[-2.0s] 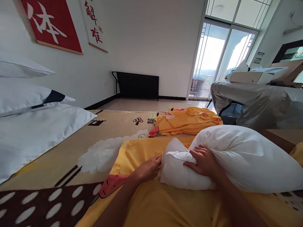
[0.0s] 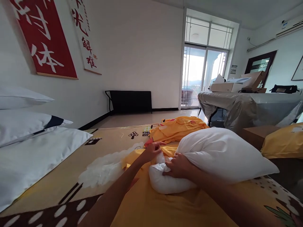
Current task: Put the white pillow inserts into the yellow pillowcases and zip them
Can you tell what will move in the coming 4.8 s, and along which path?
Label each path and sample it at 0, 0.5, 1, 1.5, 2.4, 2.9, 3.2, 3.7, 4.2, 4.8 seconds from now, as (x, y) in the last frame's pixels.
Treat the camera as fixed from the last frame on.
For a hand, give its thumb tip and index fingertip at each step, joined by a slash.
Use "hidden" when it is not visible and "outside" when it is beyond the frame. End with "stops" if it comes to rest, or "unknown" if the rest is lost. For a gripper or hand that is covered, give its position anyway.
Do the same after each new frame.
white pillow insert: (214, 158) (211, 155) (215, 155) (223, 157) (222, 176) (225, 182) (228, 178) (224, 180) (222, 178) (220, 176)
yellow pillowcase: (166, 199) (169, 200) (171, 201) (174, 216) outside (140, 206) (143, 199) (138, 176) (143, 165) (140, 168)
left hand: (160, 150)/(165, 145) (150, 154)/(153, 153) (141, 169)/(143, 168) (153, 153)/(153, 152) (156, 168)/(152, 170) (158, 152)/(159, 148) (174, 147)/(175, 141) (168, 150)/(169, 148) (188, 135)/(191, 132) (172, 162)/(174, 157)
right hand: (164, 174)/(169, 166) (162, 166)/(168, 160) (162, 164)/(168, 160) (164, 171)/(170, 162) (171, 161)/(165, 151) (173, 169)/(169, 170) (167, 172)/(165, 172) (181, 153)/(180, 146) unknown

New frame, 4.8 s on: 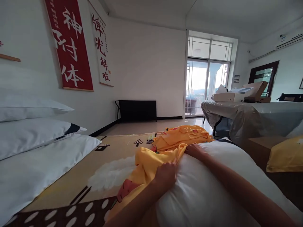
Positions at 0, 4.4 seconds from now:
white pillow insert: (220, 186) (193, 176)
yellow pillowcase: (144, 173) (154, 184)
right hand: (184, 149)/(187, 152) (132, 204)/(133, 204)

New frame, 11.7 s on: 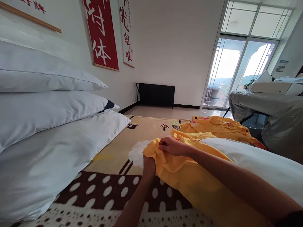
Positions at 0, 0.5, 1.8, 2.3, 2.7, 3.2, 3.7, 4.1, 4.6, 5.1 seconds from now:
white pillow insert: (241, 167) (251, 172) (238, 161) (231, 156) (235, 162) (239, 163) (241, 167) (240, 167) (233, 163) (229, 161)
yellow pillowcase: (194, 173) (193, 174) (181, 159) (178, 156) (181, 165) (183, 165) (180, 167) (184, 169) stops
left hand: (159, 149)/(156, 151) (156, 148)/(158, 143) unknown
right hand: (160, 148)/(164, 150) (160, 142)/(160, 144) (163, 142)/(163, 143) (166, 137)/(164, 139) (160, 146)/(160, 147) (157, 150)/(157, 148) (160, 147)/(162, 146) (159, 145)/(158, 143) (163, 148)/(162, 147) (157, 151)/(158, 150)

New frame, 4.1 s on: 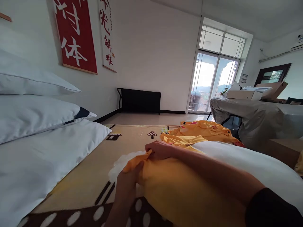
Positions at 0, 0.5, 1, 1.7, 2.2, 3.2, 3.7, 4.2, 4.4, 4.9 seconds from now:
white pillow insert: (234, 170) (227, 167) (225, 166) (223, 165) (253, 181) (244, 175) (240, 173) (264, 179) (270, 180) (252, 179)
yellow pillowcase: (180, 183) (179, 184) (179, 185) (177, 184) (183, 180) (181, 180) (180, 180) (201, 175) (195, 174) (185, 192)
left hand: (143, 163)/(141, 161) (142, 162)/(139, 168) (143, 168)/(144, 167) (143, 167)/(140, 165) (139, 163)/(141, 160) unknown
right hand: (149, 158)/(148, 156) (154, 161)/(153, 160) (148, 166)/(149, 165) (138, 164)/(141, 165) (210, 163)/(208, 156) unknown

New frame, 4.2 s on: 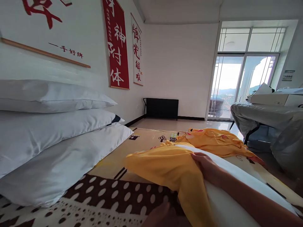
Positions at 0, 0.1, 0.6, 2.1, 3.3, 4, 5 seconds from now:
white pillow insert: (223, 186) (225, 187) (217, 186) (226, 206) (228, 198) (236, 200) (244, 179)
yellow pillowcase: (170, 170) (171, 171) (158, 180) (164, 178) (163, 171) (170, 173) (154, 169)
left hand: (167, 199)/(169, 198) (180, 190)/(183, 188) unknown
right hand: (190, 155)/(189, 158) (188, 162)/(187, 163) (182, 193)/(174, 191) (175, 170)/(173, 167) (175, 166)/(174, 169) (183, 158)/(185, 159) unknown

